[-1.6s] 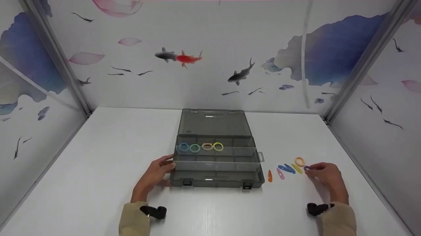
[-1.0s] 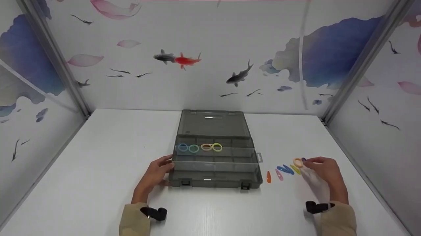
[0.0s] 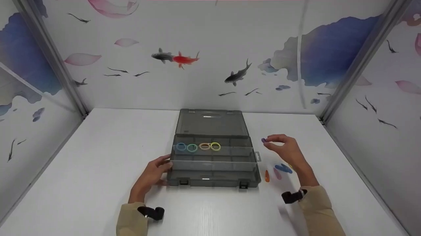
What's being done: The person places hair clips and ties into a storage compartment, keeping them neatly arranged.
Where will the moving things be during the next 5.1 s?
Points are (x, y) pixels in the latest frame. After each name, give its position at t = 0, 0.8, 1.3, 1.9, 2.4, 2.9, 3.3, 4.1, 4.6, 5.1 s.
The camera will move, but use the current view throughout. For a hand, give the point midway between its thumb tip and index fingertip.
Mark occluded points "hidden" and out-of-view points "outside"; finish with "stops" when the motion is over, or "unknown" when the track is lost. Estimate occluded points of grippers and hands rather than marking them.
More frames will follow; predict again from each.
purple hair tie: (264, 140) (230, 133) (226, 139) (225, 147) stops
right hand: (268, 143) (234, 135) (230, 139) (241, 134) (259, 140) (283, 148) (292, 153) (296, 161) stops

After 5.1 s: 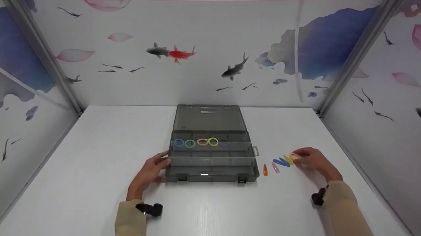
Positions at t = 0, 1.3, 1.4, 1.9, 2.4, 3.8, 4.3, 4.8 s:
peach-orange hair tie: (295, 156) (275, 132) (270, 130) (246, 129) (237, 133) (233, 145) stops
right hand: (295, 157) (278, 133) (273, 132) (249, 131) (239, 134) (293, 139) (299, 150) (294, 156)

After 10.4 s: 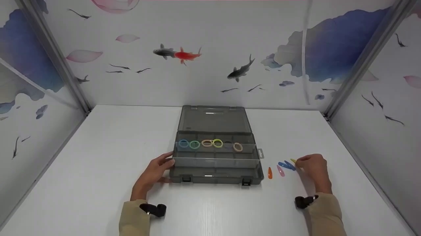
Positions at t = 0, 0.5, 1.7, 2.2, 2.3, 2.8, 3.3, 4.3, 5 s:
yellow hair clip: (294, 161) (291, 146) (210, 135) (189, 142) (187, 144) (182, 151) (183, 153) (187, 157) (187, 157)
right hand: (300, 163) (295, 148) (216, 138) (196, 144) (193, 145) (187, 152) (185, 154) (221, 147) (268, 136)

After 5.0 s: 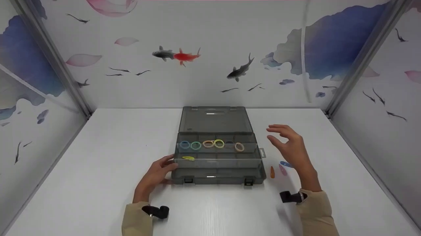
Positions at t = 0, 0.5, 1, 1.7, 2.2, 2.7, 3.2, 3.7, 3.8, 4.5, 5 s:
light blue hair clip: (291, 163) (291, 163) (291, 163) (292, 161) (293, 161) (293, 161) (293, 161) (291, 160) (289, 157) (274, 135) (247, 126)
right hand: (270, 135) (291, 150) (296, 164) (299, 164) (299, 164) (298, 164) (298, 163) (297, 161) (295, 159) (279, 137) (254, 128)

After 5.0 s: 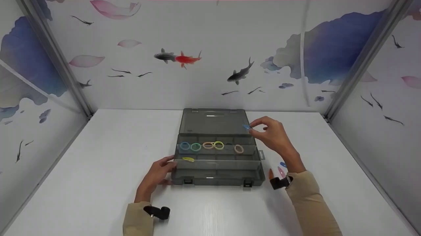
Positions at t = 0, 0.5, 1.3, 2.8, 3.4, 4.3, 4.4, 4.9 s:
light blue hair clip: (247, 127) (219, 132) (202, 149) (200, 158) stops
right hand: (253, 130) (226, 135) (208, 150) (207, 158) (215, 152) (278, 138) (284, 138) (293, 153)

